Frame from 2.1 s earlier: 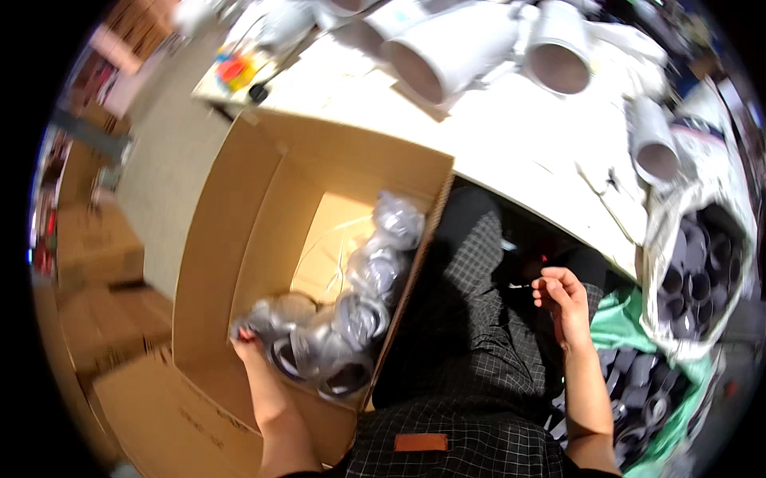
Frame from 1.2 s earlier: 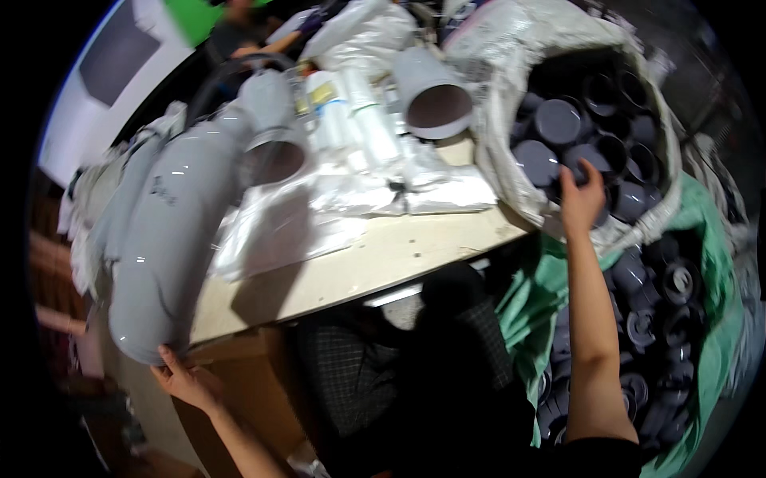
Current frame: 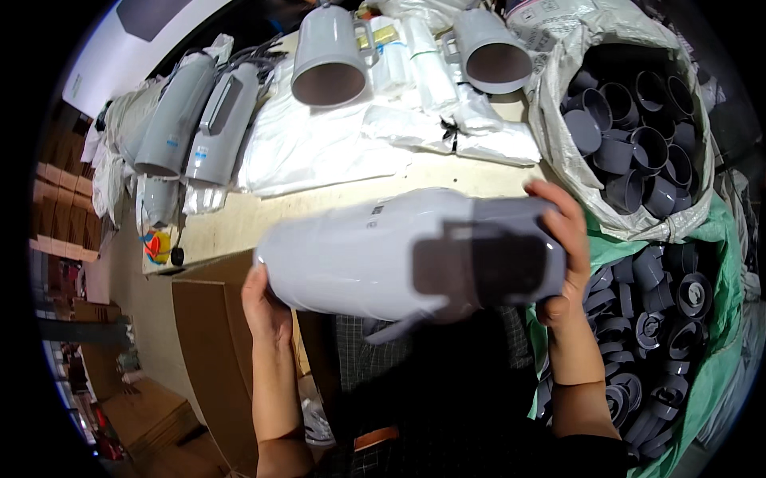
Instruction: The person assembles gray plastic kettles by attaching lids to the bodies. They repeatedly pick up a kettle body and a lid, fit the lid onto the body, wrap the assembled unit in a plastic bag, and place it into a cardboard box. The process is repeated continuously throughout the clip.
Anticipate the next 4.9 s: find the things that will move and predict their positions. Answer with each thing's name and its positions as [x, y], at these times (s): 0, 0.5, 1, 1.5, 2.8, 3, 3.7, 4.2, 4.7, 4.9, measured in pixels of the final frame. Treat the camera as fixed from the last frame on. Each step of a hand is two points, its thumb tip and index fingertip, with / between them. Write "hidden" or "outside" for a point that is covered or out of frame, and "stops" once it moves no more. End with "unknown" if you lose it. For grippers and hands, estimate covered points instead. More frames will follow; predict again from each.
gray plastic kettle body: [365, 255] [366, 240] [386, 269] [461, 286] [428, 291] [436, 287] [433, 291] [473, 320] [470, 308] [461, 289]
dark gray cup lid: [517, 249] [494, 290] [397, 374] hidden hidden hidden hidden hidden hidden hidden
dark gray ring-shaped base lid: hidden hidden [657, 414] [647, 400] [443, 191] [451, 192] [455, 192] [566, 250] [553, 245] [550, 243]
left hand: [250, 264]/[265, 253] [180, 255]/[186, 214] [287, 148]/[315, 139] [369, 135]/[387, 140] [388, 224]/[388, 150] [420, 233]/[395, 155] [457, 227]/[435, 174] [374, 302]/[375, 309] [341, 156]/[340, 157] [320, 139]/[328, 144]
right hand: [562, 275]/[550, 197] [508, 290]/[501, 260] [644, 417]/[662, 420] [632, 404]/[652, 393] [523, 222]/[505, 159] [519, 228]/[513, 171] [454, 240]/[485, 186] [580, 249]/[564, 256] [555, 168]/[541, 176] [455, 199]/[446, 200]

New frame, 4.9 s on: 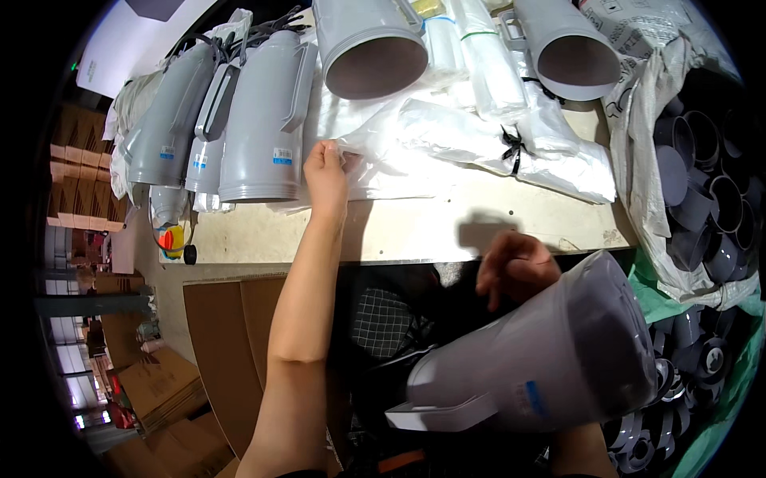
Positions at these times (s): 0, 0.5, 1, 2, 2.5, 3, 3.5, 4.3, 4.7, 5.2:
gray plastic kettle body: [497, 364] [491, 368] [509, 369] [319, 386] [300, 396] stops
gray plastic kettle body: [171, 116] [171, 116] [171, 116] [171, 116] [174, 129] [187, 97] [413, 196] [370, 285] [404, 317] [481, 353]
dark gray cup lid: hidden hidden hidden hidden hidden hidden [700, 256] [560, 355] [513, 443] hidden
dark gray ring-shaped base lid: hidden hidden hidden hidden hidden hidden hidden [647, 405] [626, 384] [668, 337]
clear plastic bag: [377, 149] [421, 206] [536, 319] [318, 393] [301, 402] stops
left hand: [339, 145]/[348, 151] [466, 239]/[477, 256] [433, 415]/[435, 414] [298, 388]/[301, 376] [141, 205]/[150, 208] [126, 255]/[126, 239] [282, 279]/[307, 254] [182, 317]/[201, 288] [191, 280]/[258, 307] [472, 343]/[428, 333]
right hand: [509, 255]/[497, 249] [548, 236]/[548, 232] [563, 340]/[567, 333] [421, 275]/[420, 245] [464, 236]/[468, 203] [406, 273]/[378, 205] [679, 257]/[700, 254] [590, 355]/[585, 317] [612, 391]/[632, 377] [693, 339]/[713, 308]

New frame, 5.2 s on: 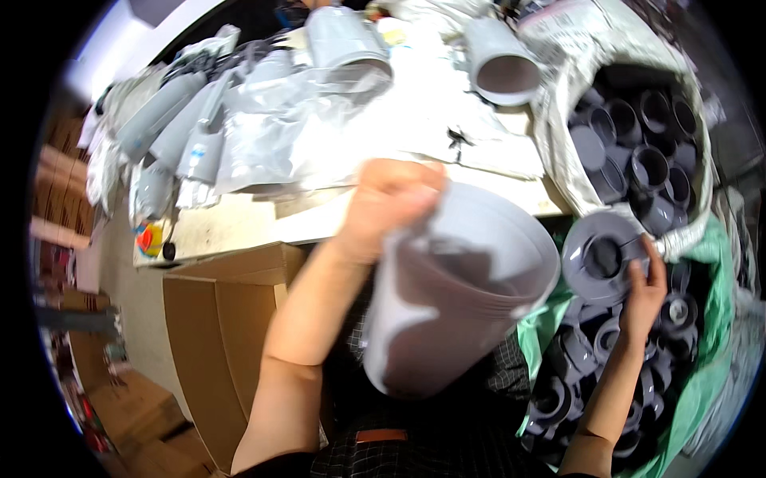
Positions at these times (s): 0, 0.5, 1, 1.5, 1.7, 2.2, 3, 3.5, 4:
gray plastic kettle body: [445, 293] [415, 298] [430, 317] [418, 307] [419, 307] [483, 335] [464, 311] [461, 314] [463, 324]
dark gray ring-shaped base lid: [604, 257] [413, 187] [414, 234] [424, 218] [436, 209] [575, 290] [551, 245] [551, 250] [551, 256]
clear plastic bag: [299, 129] [299, 129] [299, 129] [299, 129] [299, 129] [299, 129] [342, 220] [345, 215] [426, 204]
left hand: [432, 195]/[404, 217] [389, 222]/[402, 123] [443, 259]/[406, 167] [462, 214]/[437, 179] [438, 179]/[429, 182] [363, 273]/[365, 282] [443, 207]/[444, 210] [439, 206]/[428, 197] [427, 212]/[419, 201]
right hand: [634, 263]/[646, 236] [543, 237]/[531, 154] [512, 253]/[545, 192] [448, 249]/[487, 187] [445, 241]/[472, 197] [617, 252]/[594, 265] [447, 217]/[457, 217] [465, 210]/[467, 206] [555, 177]/[542, 177]

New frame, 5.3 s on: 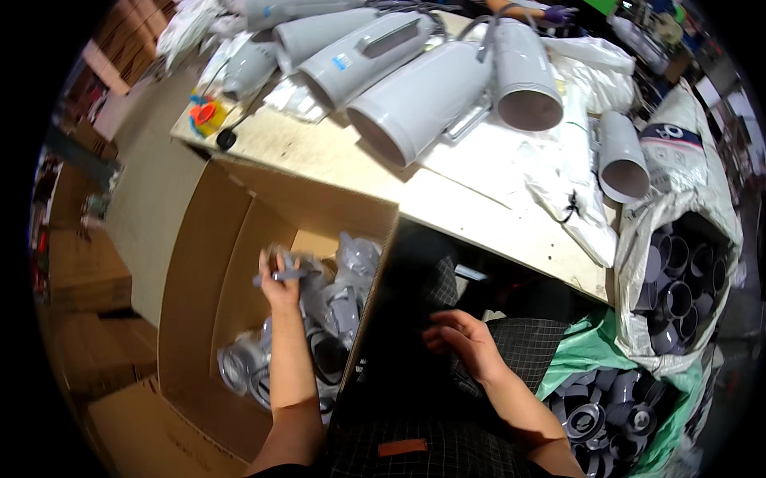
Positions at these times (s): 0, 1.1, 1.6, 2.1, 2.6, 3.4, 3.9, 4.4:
gray plastic kettle body: [421, 102] [424, 136] [448, 201] [491, 265] [533, 314] [538, 353] [530, 342] [514, 330]
dark gray cup lid: hidden [685, 267] [612, 254] [538, 345] hidden hidden hidden hidden
dark gray ring-shaped base lid: hidden hidden [598, 418] [598, 418] [595, 410] [635, 290] [622, 286] [613, 284]
left hand: [260, 259]/[265, 251] [288, 199]/[283, 171] [311, 221]/[324, 199] [372, 173]/[390, 136] [593, 248]/[578, 200] [617, 299]/[594, 224] [584, 310]/[604, 261] [610, 248]/[587, 251]
right hand: [442, 328]/[432, 317] [661, 284]/[706, 276] [630, 262]/[606, 240] [553, 346]/[556, 328] [579, 400]/[591, 403] [650, 342]/[629, 280] [584, 323]/[627, 295] [584, 293]/[615, 280]

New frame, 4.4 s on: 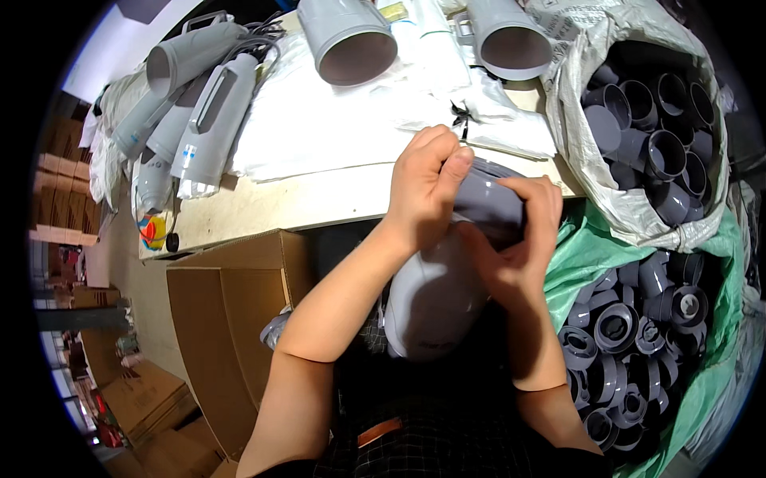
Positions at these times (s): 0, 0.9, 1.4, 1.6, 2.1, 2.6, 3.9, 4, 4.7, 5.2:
gray plastic kettle body: [433, 293] [469, 299] [452, 308] [467, 301] [461, 276] [464, 303] [227, 356] [219, 359] hidden hidden
gray plastic kettle body: [345, 36] [345, 36] [345, 36] [345, 36] [345, 36] [345, 36] [345, 36] [345, 36] [345, 36] [325, 32]
dark gray cup lid: hidden hidden hidden hidden hidden hidden [267, 357] [215, 361] hidden hidden
dark gray ring-shaped base lid: [488, 201] [569, 263] [551, 273] [557, 265] [527, 207] [566, 280] hidden hidden hidden hidden
clear plastic bag: [341, 131] [349, 140] [395, 146] [409, 153] [543, 160] [460, 174] [207, 364] [218, 358] hidden hidden
left hand: [468, 152]/[450, 171] [340, 134]/[341, 139] [442, 179]/[448, 189] [430, 168]/[438, 182] [478, 169]/[483, 159] [466, 158]/[457, 147] [289, 387]/[287, 370] [220, 379]/[221, 367] [227, 346]/[227, 342] [331, 26]/[342, 34]
right hand: [471, 225]/[502, 188] [581, 172]/[556, 174] [440, 191]/[442, 179] [459, 187]/[457, 178] [612, 197]/[604, 188] [557, 164]/[552, 158] [276, 347]/[271, 319] [294, 352]/[281, 325] [540, 253]/[549, 235] [598, 138]/[623, 120]

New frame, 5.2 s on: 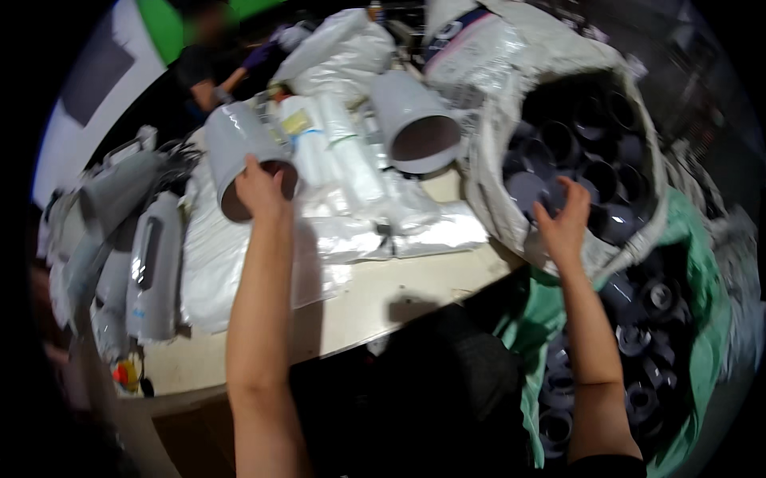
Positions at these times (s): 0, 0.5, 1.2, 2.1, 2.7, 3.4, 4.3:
gray plastic kettle body: [248, 158] [227, 233] [272, 303] [288, 326] [292, 407] [432, 407] [405, 452]
dark gray cup lid: [528, 195] [541, 203] [547, 233] [585, 248] [433, 401] hidden hidden
dark gray ring-shaped base lid: hidden hidden [568, 396] [568, 396] [568, 396] [534, 329] [407, 382]
left hand: [251, 156]/[264, 162] [206, 284]/[204, 275] [211, 396]/[208, 370] [206, 414]/[203, 387] [178, 465]/[176, 419] [408, 407]/[385, 277] [404, 422]/[366, 375]
right hand: [535, 210]/[557, 182] [537, 220]/[560, 188] [551, 265]/[550, 213] [567, 292]/[588, 223] [456, 402]/[441, 382] [532, 365]/[569, 309] [420, 428]/[458, 360]

